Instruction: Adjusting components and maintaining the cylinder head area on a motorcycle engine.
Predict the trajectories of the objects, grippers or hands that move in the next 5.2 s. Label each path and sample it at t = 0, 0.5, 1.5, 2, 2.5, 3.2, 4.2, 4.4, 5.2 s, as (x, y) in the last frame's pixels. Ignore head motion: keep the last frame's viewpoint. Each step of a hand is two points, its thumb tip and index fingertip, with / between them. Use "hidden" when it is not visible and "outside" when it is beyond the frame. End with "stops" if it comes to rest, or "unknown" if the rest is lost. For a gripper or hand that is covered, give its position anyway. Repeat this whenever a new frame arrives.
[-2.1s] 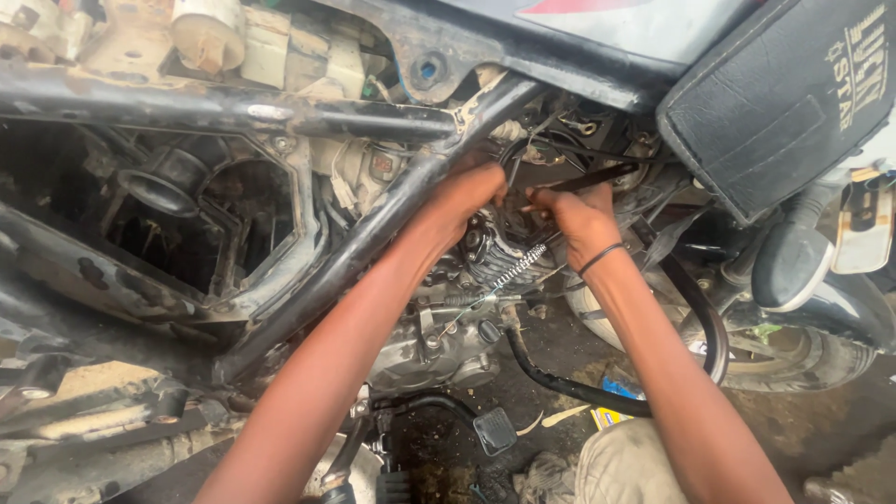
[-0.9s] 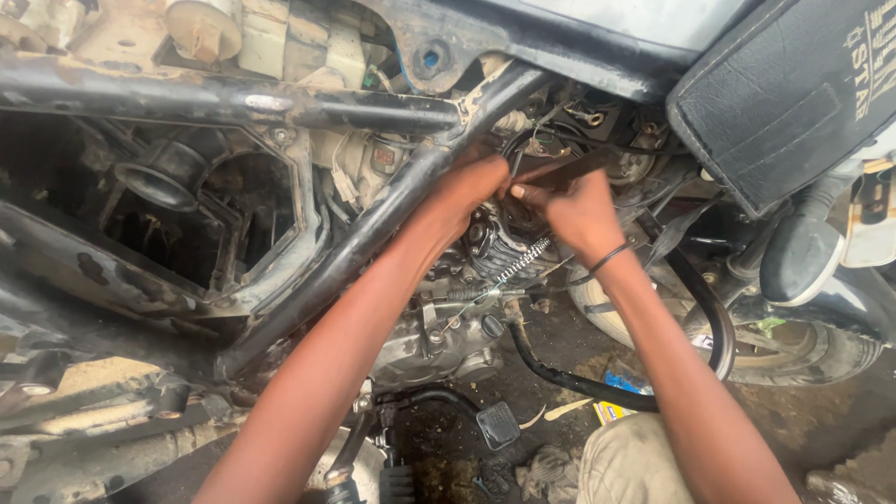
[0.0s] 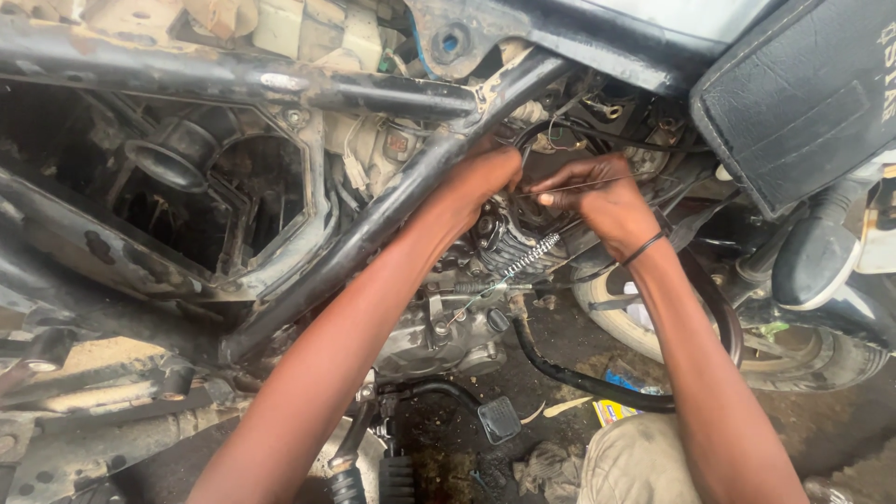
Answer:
flat metal scraper blade: (581, 185) (604, 169) (591, 187) (594, 189) (588, 193) (594, 193) (616, 201) (618, 212) (615, 218)
left hand: (515, 171)/(521, 150) (515, 172)/(521, 150) (515, 177)/(512, 152) (520, 179)/(516, 154) (519, 184)/(511, 174) (523, 181)/(524, 169) (520, 160)/(529, 145) (523, 159)/(527, 145) (529, 160)/(534, 149)
right hand: (541, 201)/(537, 187) (554, 200)/(550, 184) (569, 198)/(551, 191) (564, 208)/(553, 200) (565, 214)/(547, 199) (566, 206)/(557, 194) (570, 211)/(569, 201) (576, 220)/(569, 208) (571, 222)/(566, 205)

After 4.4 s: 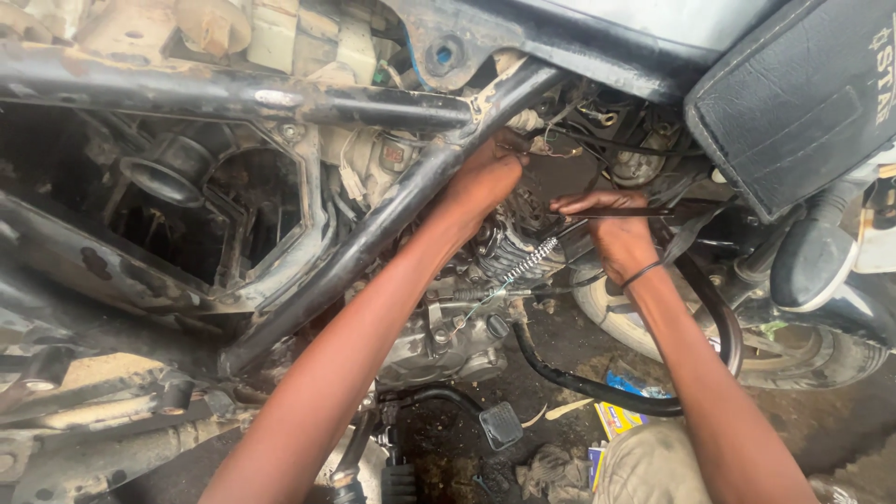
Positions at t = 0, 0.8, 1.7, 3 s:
flat metal scraper blade: (616, 213) (613, 219) (589, 187) (597, 193)
left hand: (520, 161)/(525, 147) (526, 163)/(531, 151) (516, 185)/(519, 174) (523, 202)/(520, 184)
right hand: (574, 222)/(567, 210) (569, 223)/(564, 207) (580, 216)/(554, 191) (584, 219)/(568, 207)

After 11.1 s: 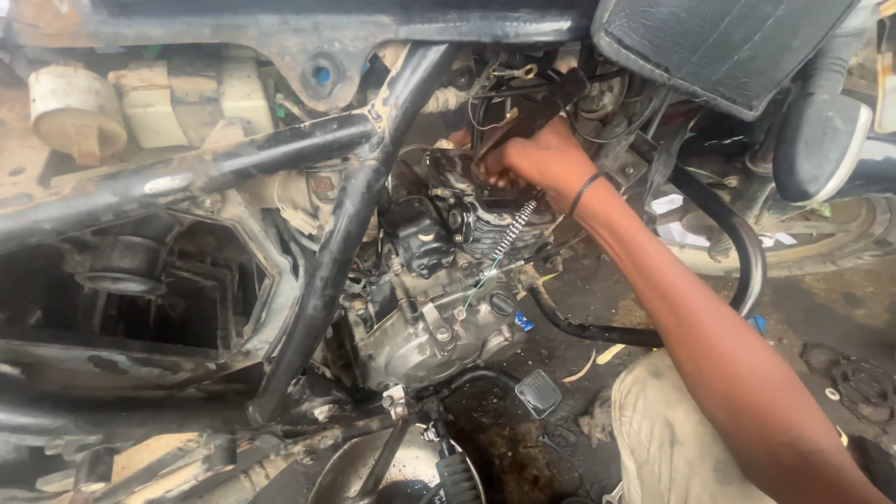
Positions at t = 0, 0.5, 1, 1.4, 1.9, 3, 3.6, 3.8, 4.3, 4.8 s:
flat metal scraper blade: (532, 119) (523, 125) (520, 123) (553, 100) (547, 127) (559, 114) (568, 115) stops
right hand: (493, 165)/(463, 142) (493, 166)/(484, 156) (495, 161)/(484, 145) (517, 141)/(504, 124) (518, 159)/(503, 148) (523, 152)/(512, 131) (523, 151)/(513, 133) (525, 148)/(516, 131) (529, 148)/(517, 133) (523, 153)/(512, 141)

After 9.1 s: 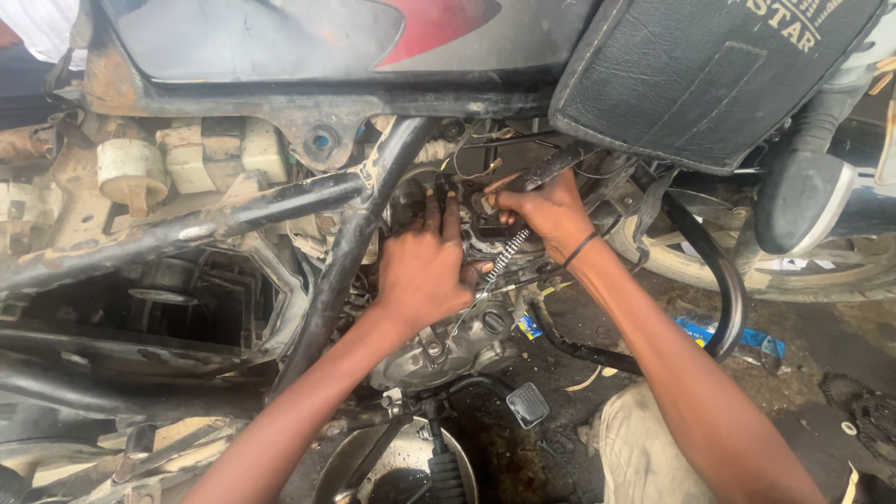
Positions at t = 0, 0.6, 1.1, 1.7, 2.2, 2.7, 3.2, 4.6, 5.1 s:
flat metal scraper blade: (539, 174) (544, 171) (545, 173) (547, 171) (560, 168) (555, 167) (550, 170) (573, 157) (564, 162)
right hand: (495, 198)/(494, 185) (497, 198)/(497, 180) (498, 198)/(494, 187) (498, 197)/(493, 185) (514, 194)/(517, 171) (513, 201)/(508, 180) (510, 203)/(504, 187) (524, 191)/(516, 179) (520, 193)/(516, 177)

